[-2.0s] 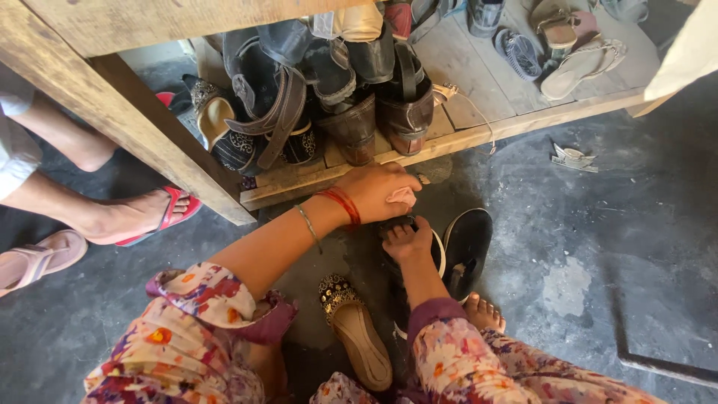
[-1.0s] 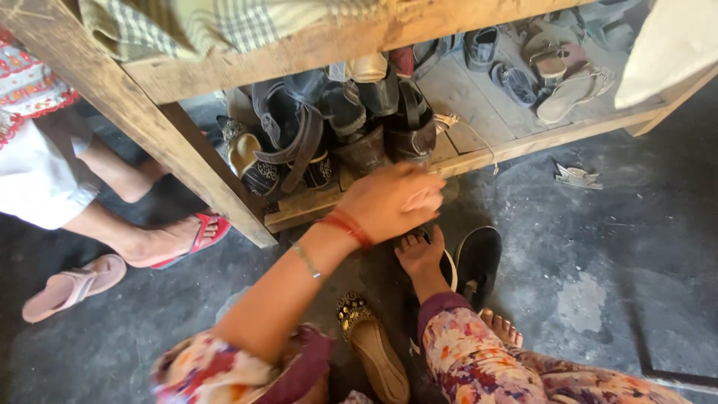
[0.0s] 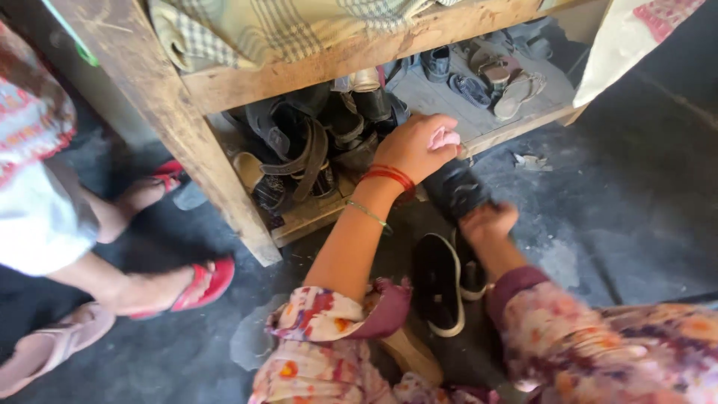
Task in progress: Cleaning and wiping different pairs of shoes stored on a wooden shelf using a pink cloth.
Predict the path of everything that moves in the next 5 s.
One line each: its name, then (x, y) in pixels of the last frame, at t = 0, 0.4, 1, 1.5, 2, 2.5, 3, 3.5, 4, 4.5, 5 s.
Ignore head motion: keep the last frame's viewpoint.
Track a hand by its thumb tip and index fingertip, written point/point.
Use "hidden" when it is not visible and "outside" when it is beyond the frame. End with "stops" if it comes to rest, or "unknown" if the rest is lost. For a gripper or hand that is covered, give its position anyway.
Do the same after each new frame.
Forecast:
pink cloth: (444, 138) (435, 127) (439, 125) (432, 129) (402, 120) (426, 111) (422, 108) (446, 102) (445, 103) (427, 94) (450, 106)
black leather loafer: (457, 191) (467, 149) (509, 102) (552, 60) (568, 67) (568, 91) (544, 105) (541, 111) (534, 120) (533, 115) (539, 116)
left hand: (457, 151)/(452, 126) (448, 134)/(439, 110) (449, 129)/(438, 110) (442, 132)/(432, 109) (418, 114)/(393, 110) (440, 114)/(414, 90) (432, 116)/(413, 86) (439, 131)/(453, 94) (435, 128)/(462, 110) (417, 126)/(439, 92) (442, 134)/(464, 109)
right hand: (499, 199)/(474, 187) (514, 136)/(470, 131) (505, 130)/(462, 132) (503, 133)/(462, 135) (483, 126)/(460, 123) (490, 121)/(452, 122) (492, 114)/(440, 115) (489, 110)/(440, 112) (487, 110)/(443, 107) (496, 109)/(437, 112) (496, 106)/(447, 106)

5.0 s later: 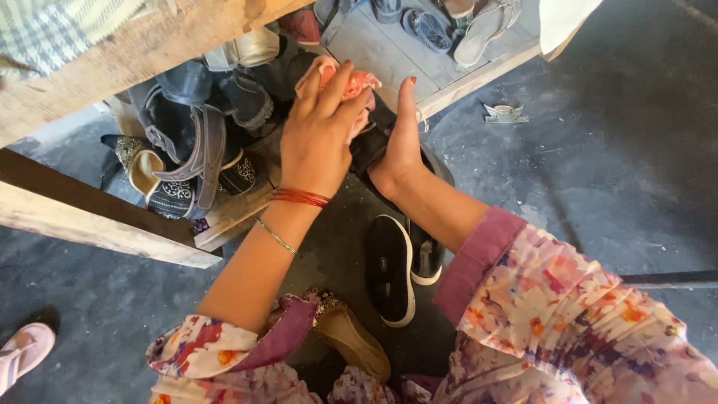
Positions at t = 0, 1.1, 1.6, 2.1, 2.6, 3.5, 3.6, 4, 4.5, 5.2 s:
pink cloth: (346, 85) (300, 112) (320, 137) (335, 133) (344, 98) (326, 124) (325, 128) (333, 123) (354, 138) (359, 143)
black leather loafer: (371, 135) (356, 118) (361, 118) (364, 114) (358, 140) (360, 119) (360, 115) (362, 117) (361, 114) (348, 104)
left hand: (343, 125)/(364, 89) (304, 111)/(280, 77) (327, 130)/(312, 113) (343, 141)/(337, 119) (338, 127)/(340, 83) (319, 152)/(329, 117) (314, 154)/(325, 121) (323, 152)/(333, 116) (341, 168)/(368, 137) (347, 168)/(367, 147)
right hand: (415, 78)/(353, 83) (410, 78)/(346, 86) (418, 78)/(360, 81) (418, 78)/(356, 83) (376, 92)/(330, 103) (418, 76)/(349, 86) (420, 75)/(349, 85) (417, 76)/(349, 86) (413, 82)/(341, 99) (418, 78)/(354, 98)

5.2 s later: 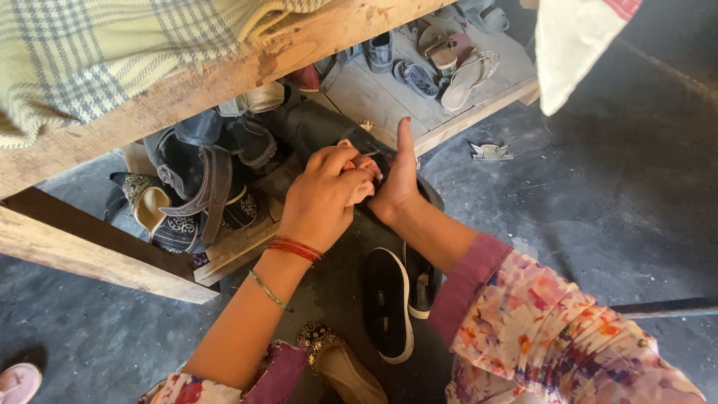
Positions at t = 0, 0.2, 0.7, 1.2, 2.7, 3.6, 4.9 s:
pink cloth: (361, 174) (357, 165) (365, 166) (358, 184) (331, 164) (334, 163) (299, 132)
black leather loafer: (350, 138) (327, 133) (334, 135) (361, 139) (353, 135) (352, 139) (357, 148)
left hand: (350, 196)/(369, 177) (348, 185)/(367, 161) (357, 198)/(376, 161) (359, 205)/(372, 183) (356, 174)/(330, 164) (356, 176)/(341, 158) (312, 123)/(286, 101)
right hand: (413, 115)/(355, 132) (396, 123)/(339, 138) (411, 121)/(344, 138) (434, 109)/(361, 125) (366, 129)/(347, 123) (366, 125)/(347, 123) (347, 139)/(331, 136)

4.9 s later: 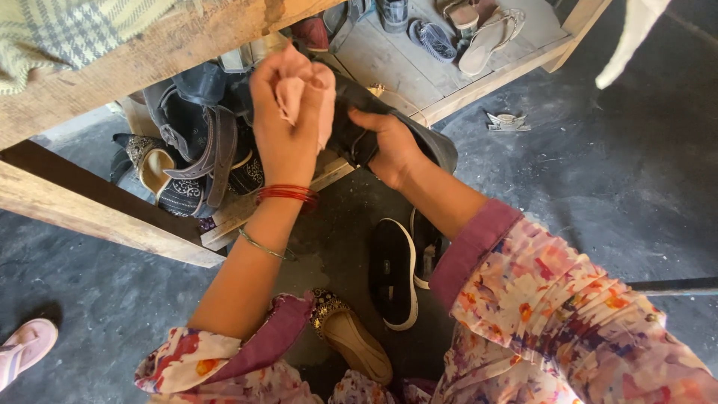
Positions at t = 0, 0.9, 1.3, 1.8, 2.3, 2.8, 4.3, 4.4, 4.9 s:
pink cloth: (303, 95) (303, 105) (313, 116) (352, 130) (310, 114) (308, 116) (366, 135) (373, 139) (321, 118)
black leather loafer: (365, 118) (379, 150) (383, 153) (390, 155) (381, 152) (377, 150) (397, 151) (400, 154) (379, 149)
left hand: (317, 85)/(289, 61) (311, 116)/(307, 88) (321, 121)/(319, 101) (353, 144)/(363, 117) (313, 128)/(312, 101) (314, 126)/(314, 106) (369, 147)/(372, 119) (375, 151)/(378, 126) (323, 130)/(325, 103)
right hand: (354, 107)/(337, 103) (328, 169)/(341, 166) (333, 173)/(347, 166) (340, 170)/(334, 155) (337, 172)/(341, 152) (338, 167)/(335, 148) (343, 162)/(332, 146) (340, 165)/(330, 149) (331, 169)/(339, 161)

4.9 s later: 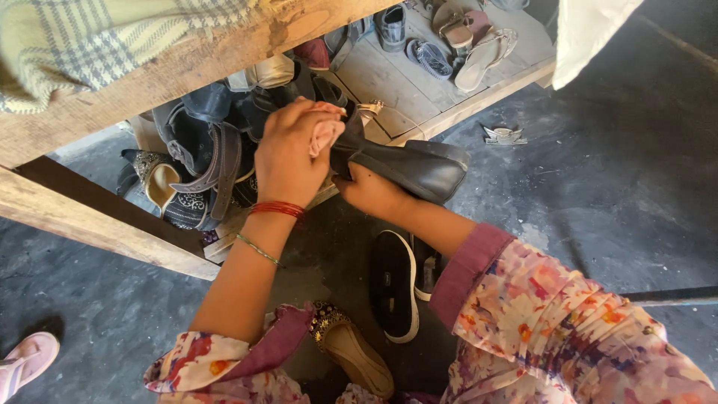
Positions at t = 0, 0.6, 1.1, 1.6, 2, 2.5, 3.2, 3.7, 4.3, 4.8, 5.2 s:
pink cloth: (325, 128) (294, 119) (270, 121) (283, 129) (306, 136) (318, 149) (366, 135) (343, 123) (298, 108) (306, 121) (331, 137)
black leather loafer: (381, 157) (364, 149) (352, 145) (347, 141) (357, 129) (359, 125) (342, 113) (365, 147) (345, 142) (350, 136) (360, 129)
left hand: (328, 140)/(329, 114) (303, 123)/(298, 110) (277, 116)/(266, 104) (280, 113)/(270, 99) (301, 120)/(292, 107) (313, 131)/(312, 127) (366, 161)/(379, 115) (340, 151)/(361, 109) (304, 134)/(306, 85) (319, 129)/(293, 92) (335, 158)/(324, 112)
right hand: (334, 177)/(342, 169) (328, 175)/(323, 154) (345, 157)/(344, 151) (371, 129)/(347, 126) (380, 123)/(358, 115) (384, 118)/(361, 112) (395, 99)/(354, 114) (373, 108)/(349, 114) (357, 126)/(333, 127) (368, 118)/(345, 121) (381, 112)/(355, 116)

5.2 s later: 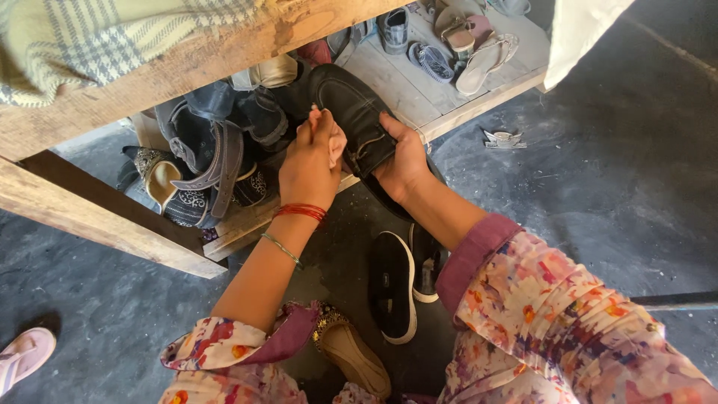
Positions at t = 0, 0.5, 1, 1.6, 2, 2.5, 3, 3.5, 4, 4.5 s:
pink cloth: (332, 137) (339, 140) (358, 142) (375, 136) (335, 115) (290, 103) (345, 118) (361, 109) (338, 102) (340, 114)
black leather loafer: (361, 129) (366, 122) (367, 121) (346, 112) (362, 142) (345, 145) (377, 146) (390, 155) (382, 147) (381, 152)
left hand: (336, 158)/(326, 111) (335, 172)/(349, 127) (352, 176)/(373, 136) (370, 166)/(388, 133) (335, 141)/(351, 105) (306, 115)/(270, 68) (354, 126)/(350, 95) (365, 124)/(359, 97) (342, 122)/(335, 94) (348, 131)/(339, 103)
right hand: (383, 113)/(356, 116) (389, 108)/(367, 109) (397, 101)/(360, 111) (425, 91)/(362, 106) (406, 94)/(342, 112) (389, 99)/(335, 115) (345, 160)/(343, 152) (335, 161)/(331, 151) (341, 167)/(335, 148) (345, 177)/(344, 164)

